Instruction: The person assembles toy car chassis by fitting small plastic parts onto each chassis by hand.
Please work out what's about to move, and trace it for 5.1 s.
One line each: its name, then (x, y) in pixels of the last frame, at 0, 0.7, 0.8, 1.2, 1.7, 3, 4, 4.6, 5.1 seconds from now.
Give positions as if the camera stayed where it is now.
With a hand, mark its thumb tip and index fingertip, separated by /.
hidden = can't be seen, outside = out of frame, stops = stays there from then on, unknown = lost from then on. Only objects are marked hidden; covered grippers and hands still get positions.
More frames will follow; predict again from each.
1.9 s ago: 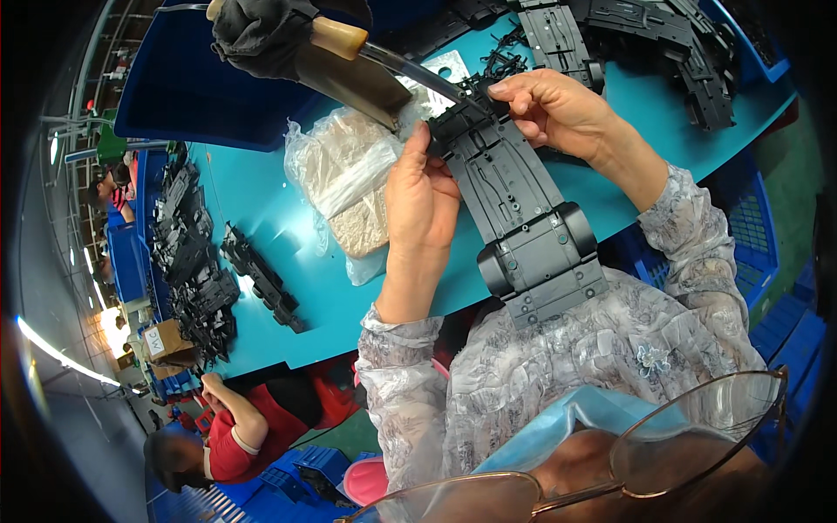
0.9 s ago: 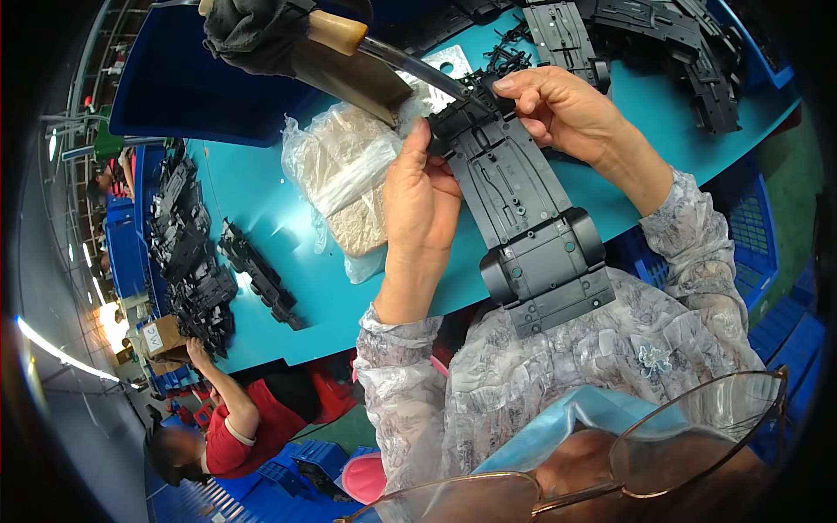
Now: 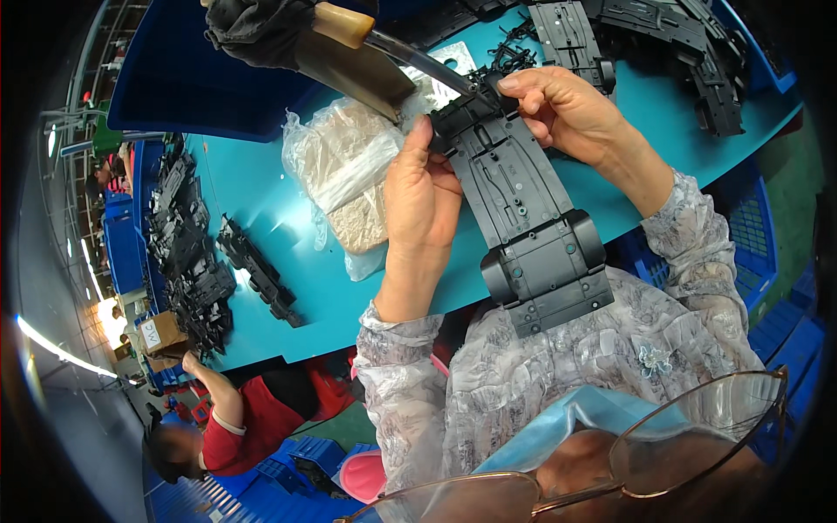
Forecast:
black toy car chassis: (521, 208) (521, 208) (519, 208) (518, 209) (517, 210) (579, 204) (583, 211) stops
left hand: (418, 122)/(439, 117) (420, 122)/(444, 116) (419, 121)/(442, 116) (418, 120)/(440, 114) (417, 120)/(441, 115) (469, 132)/(502, 139) (468, 129)/(501, 140) (461, 129)/(500, 131) (460, 128)/(502, 129)
right hand: (517, 92)/(490, 89) (518, 92)/(493, 89) (517, 92)/(492, 88) (516, 92)/(492, 90) (515, 87)/(493, 92) (563, 87)/(554, 107) (568, 88)/(562, 101) stops

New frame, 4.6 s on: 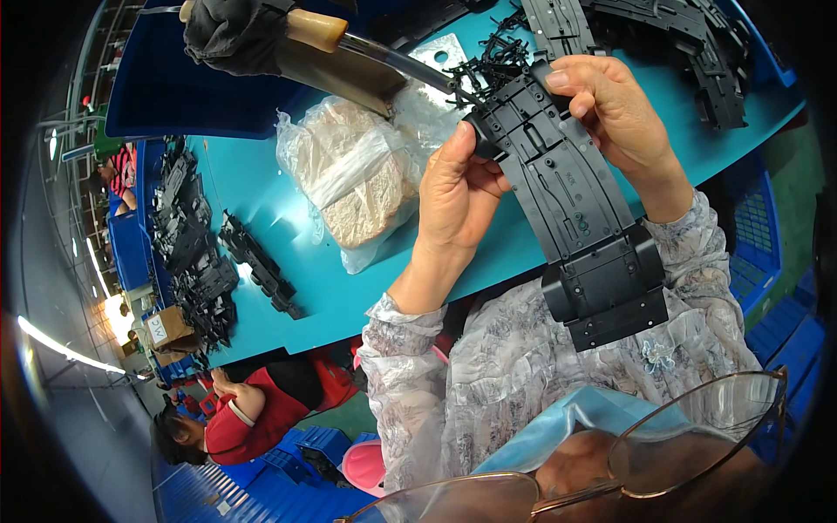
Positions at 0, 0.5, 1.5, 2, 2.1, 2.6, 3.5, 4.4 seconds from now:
right hand: (557, 75)/(548, 89) (558, 76)/(549, 91) (557, 75)/(557, 97) (561, 71)/(551, 87) (561, 72)/(551, 88) (563, 76)/(560, 95) (562, 78)/(559, 102) (556, 82)/(549, 99)

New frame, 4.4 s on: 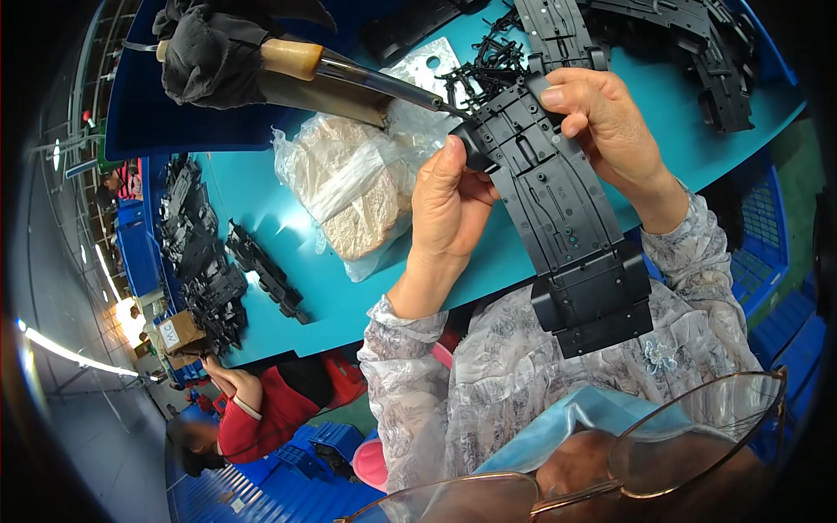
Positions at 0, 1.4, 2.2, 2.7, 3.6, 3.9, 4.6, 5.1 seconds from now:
black toy car chassis: (561, 216) (560, 209) (561, 198) (554, 192) (557, 194) (555, 194) (559, 190) (564, 188)
left hand: (454, 146)/(481, 125) (439, 139)/(484, 136) (423, 113)/(460, 109) (422, 107)/(457, 101) stops
right hand: (553, 89)/(546, 108) (553, 92)/(555, 112) (532, 61)/(542, 86) (533, 59)/(519, 71) (533, 61)/(517, 67) (534, 61)/(519, 70) (534, 63)/(514, 62) (536, 59)/(518, 60)

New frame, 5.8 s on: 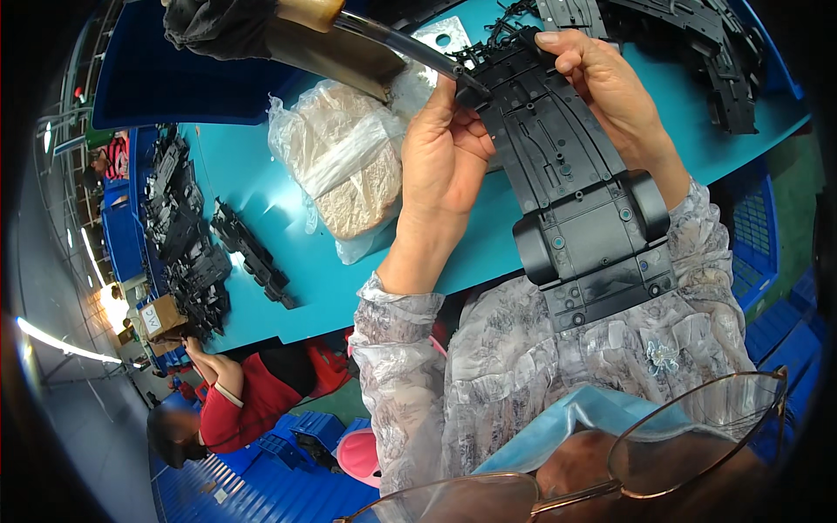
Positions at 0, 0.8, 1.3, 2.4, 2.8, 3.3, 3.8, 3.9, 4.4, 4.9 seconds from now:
black toy car chassis: (566, 178) (578, 172) (582, 168) (533, 165) (406, 284) (252, 272) (256, 282) stops
large blue plastic bin: (186, 67) (186, 67) (186, 67) (186, 67) (186, 67) (186, 67) (186, 67) (186, 67) (222, 53) (228, 42)
left hand: (429, 77)/(463, 72) (431, 73)/(471, 72) (431, 70)/(475, 72) (437, 96)/(467, 93) (319, 231)/(336, 220) (212, 273)/(221, 261) (227, 245)/(202, 252) (269, 222)/(233, 218) (174, 131)/(109, 184) (154, 152)/(143, 161)
right hand: (551, 44)/(532, 45) (555, 42)/(539, 50) (553, 43)/(535, 52) (530, 56)/(538, 75) (528, 66)/(515, 80) outside unknown

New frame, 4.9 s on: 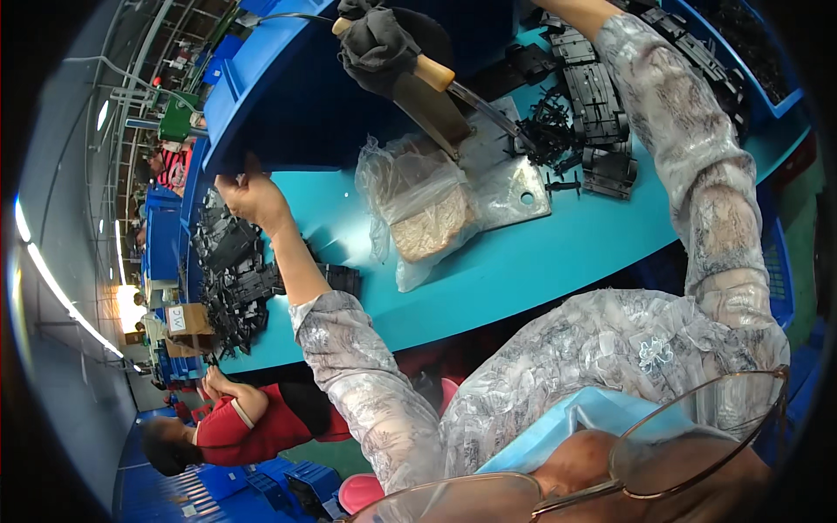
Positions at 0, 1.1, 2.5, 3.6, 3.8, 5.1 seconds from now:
large blue plastic bin: (333, 85) (323, 95) (353, 92) stops
black toy car chassis: (513, 72) (513, 72) (505, 75) (598, 27) (622, 54) (538, 261)
left hand: (250, 155)/(236, 159) (260, 160)/(246, 166) (310, 218)/(268, 222) (555, 246)/(552, 234) (565, 250)/(562, 235) (516, 232)/(510, 206)
right hand: outside outside (554, 52)/(549, 34) (633, 27)/(633, 24) (674, 53)/(662, 46) (565, 158)/(561, 150)

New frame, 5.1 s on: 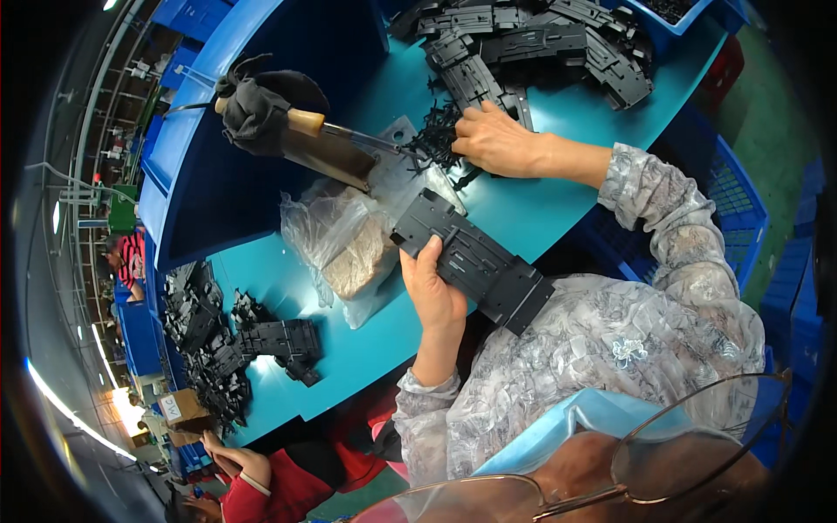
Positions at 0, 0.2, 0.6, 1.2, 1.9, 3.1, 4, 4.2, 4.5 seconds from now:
black toy car chassis: (471, 259) (479, 254) (496, 248) (495, 256) (496, 253) (486, 276) (495, 282) (494, 283) (502, 289)
small black plastic part: hidden (459, 117) (456, 179) (456, 189) (456, 187) hidden hidden hidden hidden
left hand: (436, 238)/(426, 216) (447, 231)/(429, 212) (477, 215)/(454, 198) (490, 224)/(465, 199) (483, 215)/(453, 192) (399, 168)/(425, 145) (455, 136)/(477, 124) (459, 139)/(485, 130) (476, 152)/(502, 148)
right hand: (471, 153)/(466, 147) (470, 131)/(461, 118) (487, 189)/(465, 176) (487, 199)/(471, 193) (477, 200)/(466, 190) (478, 211)/(468, 201) (477, 211)/(470, 198) (476, 210)/(470, 201) (481, 213)/(474, 204)

